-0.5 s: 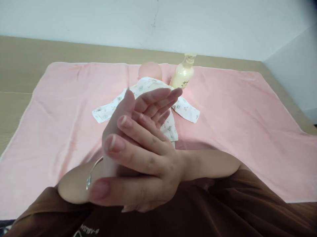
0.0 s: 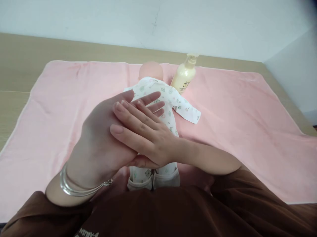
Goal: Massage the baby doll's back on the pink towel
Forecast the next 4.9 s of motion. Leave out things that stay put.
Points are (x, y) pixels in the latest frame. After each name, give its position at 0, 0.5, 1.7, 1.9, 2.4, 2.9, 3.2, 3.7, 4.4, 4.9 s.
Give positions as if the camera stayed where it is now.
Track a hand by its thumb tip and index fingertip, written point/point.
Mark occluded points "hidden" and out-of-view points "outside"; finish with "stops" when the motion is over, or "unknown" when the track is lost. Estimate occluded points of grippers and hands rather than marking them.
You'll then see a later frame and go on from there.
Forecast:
right hand: (116, 166)/(98, 132) (125, 139)/(106, 121) (141, 111)/(133, 110) (146, 103)/(142, 93) (148, 102)/(143, 90) (144, 110)/(139, 98) (148, 98)/(151, 84) (144, 106)/(139, 96) (151, 97)/(157, 86) (151, 95)/(157, 84)

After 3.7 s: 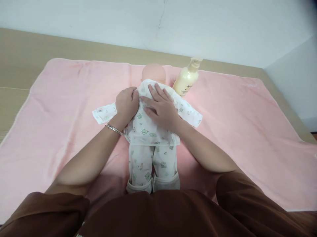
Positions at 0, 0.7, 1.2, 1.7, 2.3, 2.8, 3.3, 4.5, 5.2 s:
left hand: (136, 91)/(140, 95) (145, 96)/(146, 93) (148, 99)/(143, 91) (147, 99)/(144, 95) (147, 95)/(146, 93) (145, 95)/(145, 90) (145, 94)/(144, 89) (147, 98)/(147, 91) (149, 98)/(145, 90)
right hand: (146, 108)/(141, 97) (153, 99)/(159, 88) (153, 97)/(160, 86) (154, 99)/(159, 88) (154, 100)/(158, 88) (152, 106)/(156, 93) (151, 107)/(155, 93) (152, 103)/(158, 89) (155, 102)/(161, 90)

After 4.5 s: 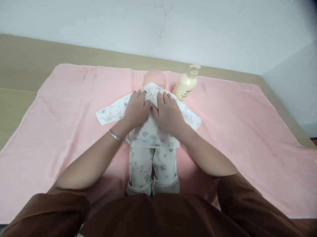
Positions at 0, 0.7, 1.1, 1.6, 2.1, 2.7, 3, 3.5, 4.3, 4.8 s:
left hand: (148, 102)/(148, 95) (150, 101)/(146, 94) (149, 103)/(143, 98) (145, 100)/(146, 98) (149, 107)/(145, 99) (143, 97)/(145, 102) (129, 79)/(133, 86) (109, 67)/(121, 69) (112, 69)/(123, 70) (112, 68)/(123, 70)
right hand: (153, 106)/(159, 93) (156, 105)/(162, 94) (156, 104)/(161, 92) (152, 111)/(156, 97) (158, 101)/(159, 91) (156, 102)/(157, 92) (158, 102)/(151, 90) (150, 107)/(147, 95) (146, 109)/(144, 99) (147, 107)/(147, 96)

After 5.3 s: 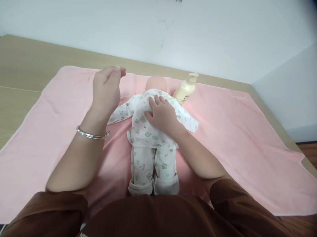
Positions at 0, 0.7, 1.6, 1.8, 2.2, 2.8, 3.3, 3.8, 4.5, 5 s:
left hand: (118, 68)/(128, 73) (158, 106)/(159, 98) unknown
right hand: (148, 112)/(150, 98) (172, 91)/(164, 85) (199, 76)/(196, 64) (188, 82)/(189, 68) (186, 85)/(186, 70) (179, 88)/(184, 71) (178, 93)/(189, 71) (173, 94)/(191, 72) (164, 96)/(162, 84) (146, 118)/(153, 82)

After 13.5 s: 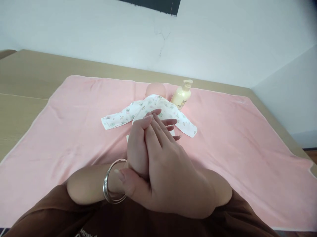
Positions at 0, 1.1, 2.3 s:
baby doll in white patterned pajamas: (154, 128) (152, 135) (154, 136)
left hand: (152, 116)/(164, 111) (144, 101)/(142, 92) (143, 107)/(147, 104)
right hand: (116, 173)/(130, 126) (142, 122)/(143, 111) (149, 118)/(147, 106)

